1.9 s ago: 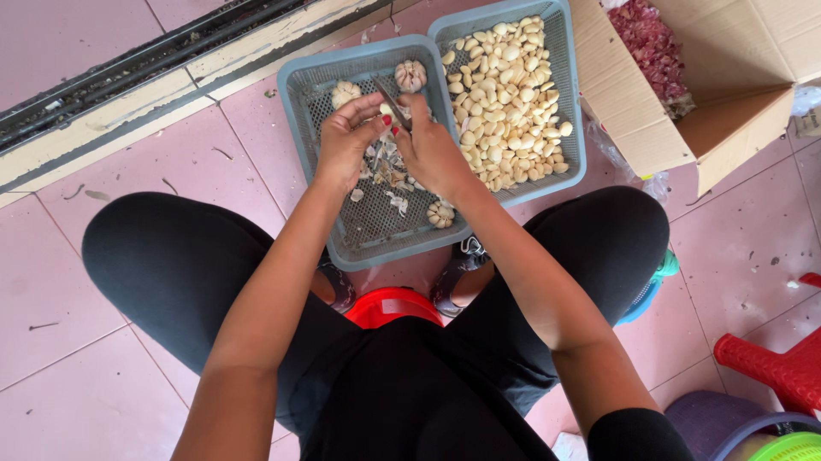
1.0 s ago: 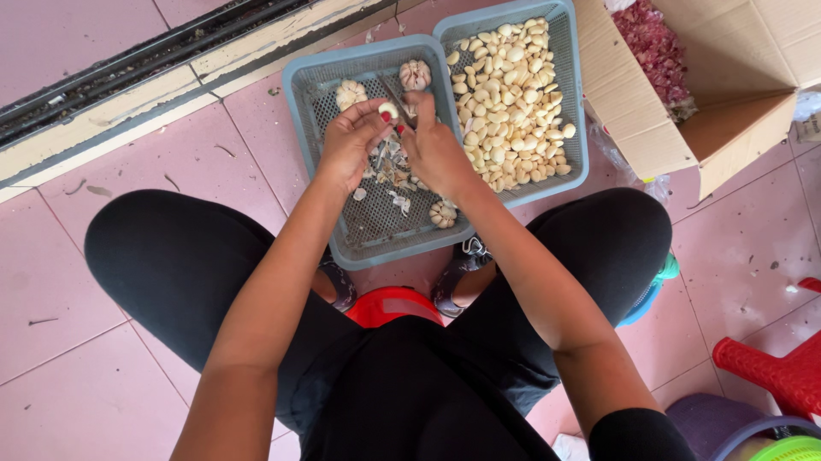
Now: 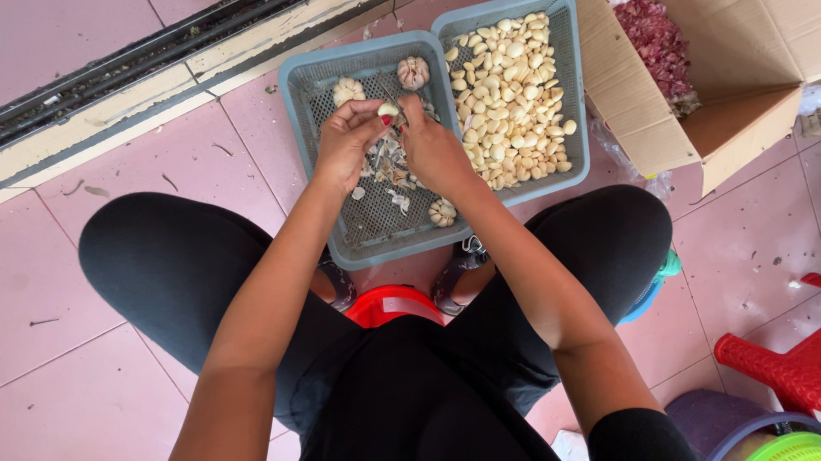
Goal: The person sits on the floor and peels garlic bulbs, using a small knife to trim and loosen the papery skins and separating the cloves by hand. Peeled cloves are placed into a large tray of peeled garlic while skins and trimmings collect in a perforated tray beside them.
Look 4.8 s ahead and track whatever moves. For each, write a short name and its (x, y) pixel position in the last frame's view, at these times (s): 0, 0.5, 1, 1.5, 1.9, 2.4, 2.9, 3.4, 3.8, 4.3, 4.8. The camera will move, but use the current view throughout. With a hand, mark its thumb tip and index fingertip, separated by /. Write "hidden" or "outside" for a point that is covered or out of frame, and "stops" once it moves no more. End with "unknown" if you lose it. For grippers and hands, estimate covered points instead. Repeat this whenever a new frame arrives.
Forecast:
small knife with brown handle: (413, 127) (423, 126) (493, 103) (463, 105) (418, 124) (418, 125) (423, 124) (427, 119) (428, 125) (415, 123) (456, 121)
plump garlic clove: hidden hidden hidden (366, 165) (400, 116) (399, 108) (405, 113) (410, 110) (408, 112) (404, 117) (400, 113)
left hand: (384, 119)/(380, 105) (398, 136)/(398, 115) (361, 157)/(370, 154) (367, 163)/(367, 156) (394, 123)/(393, 111) (387, 107)/(393, 107) (398, 113)/(399, 113) (408, 119)/(406, 103) (402, 120)/(404, 102) (395, 116)/(405, 114) (395, 118)/(398, 99)
right hand: (403, 132)/(405, 105) (407, 129)/(416, 128) (470, 100)/(484, 80) (447, 108)/(457, 89) (413, 131)/(412, 99) (413, 128)/(409, 89) (420, 127)/(419, 102) (418, 121)/(422, 96) (416, 127)/(416, 106) (414, 126)/(416, 112) (451, 116)/(456, 102)

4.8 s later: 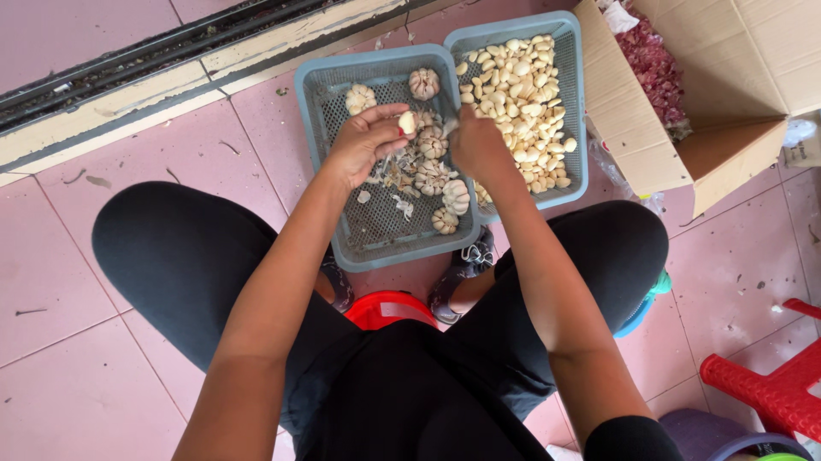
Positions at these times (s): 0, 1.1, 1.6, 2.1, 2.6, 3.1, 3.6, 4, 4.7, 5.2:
small knife with brown handle: (460, 133) (423, 133) (440, 133) (420, 135) (425, 136) (428, 134) (425, 138) (444, 126) (523, 102) (508, 106)
left hand: (402, 126)/(405, 109) (401, 127)/(400, 113) (404, 123)/(405, 110) (394, 119)/(394, 105) (394, 120)/(398, 108) (392, 118)/(394, 101) (394, 122)/(396, 106) (396, 123)/(398, 98) (420, 140)/(427, 124) (431, 198)/(449, 187)
right hand: (455, 128)/(461, 115) (419, 140)/(422, 115) (438, 130)/(441, 106) (416, 137)/(421, 107) (418, 140)/(420, 116) (420, 135)/(428, 111) (416, 137)/(421, 110) (434, 129)/(443, 110) (503, 97)/(527, 71) (489, 114)/(504, 97)

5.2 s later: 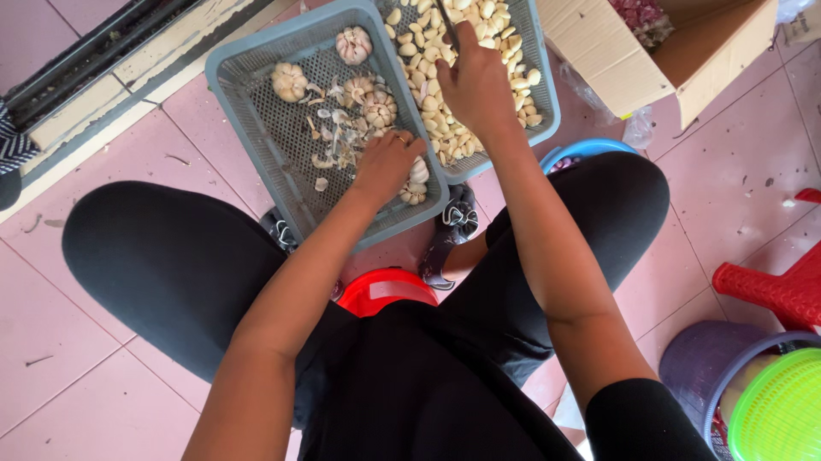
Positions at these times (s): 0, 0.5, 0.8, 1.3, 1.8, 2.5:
small knife with brown handle: (458, 49) (432, 73) (410, 111) (395, 127) (414, 108) (380, 94)
large white garlic bulb: (416, 169) (382, 107) (360, 88) (347, 90) (331, 94) (345, 104)
left hand: (405, 165)/(421, 149) (390, 116)/(363, 106) (354, 90)/(347, 98) (316, 83)/(328, 94) (325, 91)/(329, 82) (343, 104)/(349, 98)
right hand: (440, 61)/(452, 39) (407, 74)/(421, 63) (370, 82)/(369, 81) (370, 74)/(361, 92) (374, 79)/(383, 79) (352, 114)/(356, 95)

